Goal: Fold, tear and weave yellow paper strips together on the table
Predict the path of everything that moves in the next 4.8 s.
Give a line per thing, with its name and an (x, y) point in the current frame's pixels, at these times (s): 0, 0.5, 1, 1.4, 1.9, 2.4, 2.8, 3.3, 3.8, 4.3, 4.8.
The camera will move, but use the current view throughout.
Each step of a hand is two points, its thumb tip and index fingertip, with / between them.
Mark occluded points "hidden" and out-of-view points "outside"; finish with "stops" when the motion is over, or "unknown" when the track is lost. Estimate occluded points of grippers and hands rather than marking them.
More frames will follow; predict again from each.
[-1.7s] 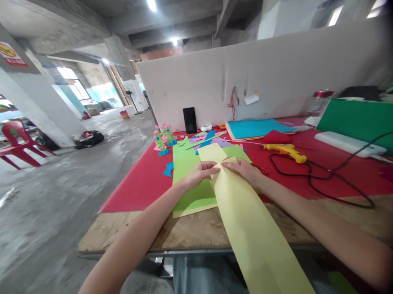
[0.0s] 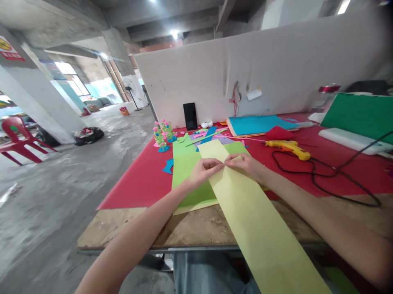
yellow paper strip, folded lengthwise: (257, 211) (255, 211) (250, 203) (239, 189) (230, 183) (227, 179) (219, 174) (217, 167) (219, 167) (216, 160) (218, 157)
flat yellow paper strip: (235, 219) (235, 218) (228, 208) (219, 193) (211, 186) (209, 183) (202, 174) (201, 167) (203, 167) (201, 162) (203, 158)
left hand: (224, 166)/(225, 170) (224, 163)/(225, 162) (212, 150)/(211, 154) (199, 140)/(200, 143) (201, 143)/(200, 145) (198, 143)/(197, 146) (201, 144)/(202, 147) (199, 143)/(198, 144) (199, 142)/(198, 149) (197, 143)/(197, 146) (197, 142)/(196, 143)

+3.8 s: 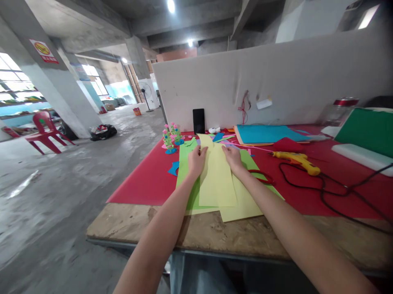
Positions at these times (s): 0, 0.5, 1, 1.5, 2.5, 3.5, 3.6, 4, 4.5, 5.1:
yellow paper strip, folded lengthwise: (223, 173) (221, 167) (223, 163) (224, 170) (222, 165) (224, 161) (223, 162) (223, 161) (222, 154) (221, 154)
flat yellow paper strip: (208, 172) (206, 167) (208, 163) (209, 171) (208, 166) (211, 161) (211, 163) (212, 161) (206, 153) (207, 147)
right hand: (223, 146)/(224, 147) (222, 147)/(223, 147) (225, 146)/(226, 147) (221, 148)/(221, 149) (223, 145)/(223, 148) (230, 144)/(231, 146) (229, 145)/(229, 147) (225, 149)/(226, 150) stops

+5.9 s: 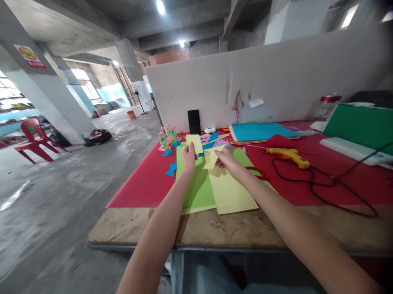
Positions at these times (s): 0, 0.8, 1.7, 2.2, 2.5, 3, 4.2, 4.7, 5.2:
yellow paper strip, folded lengthwise: (213, 159) (226, 156) (228, 149) (240, 159) (237, 162) (232, 153) (227, 155) (225, 143) (215, 105)
flat yellow paper strip: (195, 145) hidden (216, 147) stops
left hand: (192, 143)/(196, 149) (211, 157)/(213, 160) (199, 137)/(199, 136) (240, 169)/(240, 148) (241, 175)/(241, 148) (238, 162)/(233, 145) (239, 157)/(239, 152) (225, 171)/(226, 168) (209, 92)/(211, 89)
right hand: (214, 151)/(214, 154) (245, 132)/(241, 135) (256, 140)/(251, 137) (242, 165)/(235, 165) (238, 166)/(236, 165) (252, 145)/(241, 149) (244, 138)/(243, 138) (244, 106)/(244, 105) (229, 82)/(228, 82)

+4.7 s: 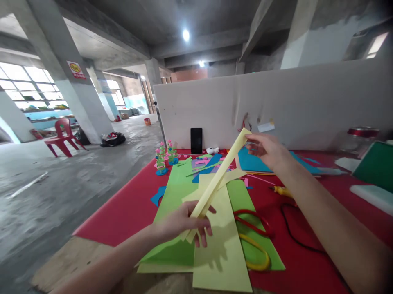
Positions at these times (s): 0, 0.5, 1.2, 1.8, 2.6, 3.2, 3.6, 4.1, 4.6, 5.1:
yellow paper strip, folded lengthwise: (218, 180) (206, 137) (193, 139) (193, 142) (197, 145) (209, 132) (189, 161) (190, 172) (185, 192) (184, 189)
left hand: (210, 223)/(214, 214) (199, 124)/(203, 119) (199, 128)/(202, 123) (200, 129)/(202, 125) (202, 131)/(204, 126) (202, 134)/(209, 130) (204, 138)/(210, 137) (202, 149)/(205, 155) (213, 169)/(211, 175) (209, 166)/(208, 173)
right hand: (246, 136)/(246, 135) (224, 113)/(224, 112) (205, 132)/(204, 127) (207, 132)/(204, 124) (214, 130)/(214, 126) (214, 133)/(210, 129) (215, 131)/(216, 129) (203, 146)/(203, 150) (213, 165)/(218, 168) (228, 148)/(229, 153)

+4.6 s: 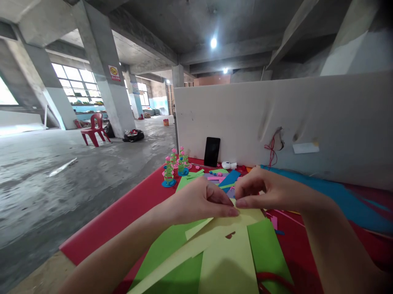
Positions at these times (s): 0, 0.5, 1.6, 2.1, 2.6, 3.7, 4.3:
yellow paper strip, folded lengthwise: (192, 248) (191, 240) (238, 206) (227, 208) (238, 204) (203, 213) (199, 217)
left hand: (239, 215)/(234, 222) (233, 211)/(229, 216) unknown
right hand: (240, 209)/(246, 215) (266, 185)/(265, 192) (276, 185)/(281, 198) (263, 187)/(267, 198) (251, 194)/(249, 200) (248, 199)/(251, 211) (228, 188)/(234, 201)

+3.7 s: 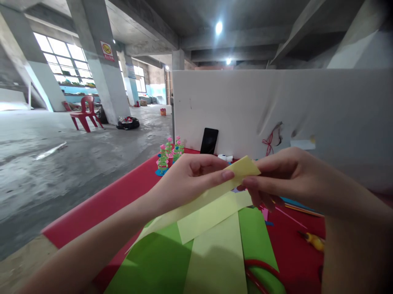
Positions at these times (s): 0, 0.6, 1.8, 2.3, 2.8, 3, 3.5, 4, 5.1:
yellow paper strip, folded lengthwise: (196, 202) (192, 206) (210, 186) (225, 170) (226, 175) (234, 173) (233, 174) (241, 178) (207, 166)
left hand: (236, 175)/(237, 178) (234, 183)/(231, 189) (225, 179)/(222, 190) (226, 168)/(226, 175) (230, 167)/(230, 175) (235, 177)/(234, 187) (227, 193)/(227, 206) (183, 194)/(189, 202) (182, 210)/(188, 221)
right hand: (246, 189)/(248, 201) (225, 177)/(231, 191) (273, 144)/(275, 148) (228, 144)/(233, 157) (230, 140)/(218, 154) (243, 135)/(232, 147) (245, 135)/(236, 146) (254, 133)/(243, 141) (190, 178)/(181, 182)

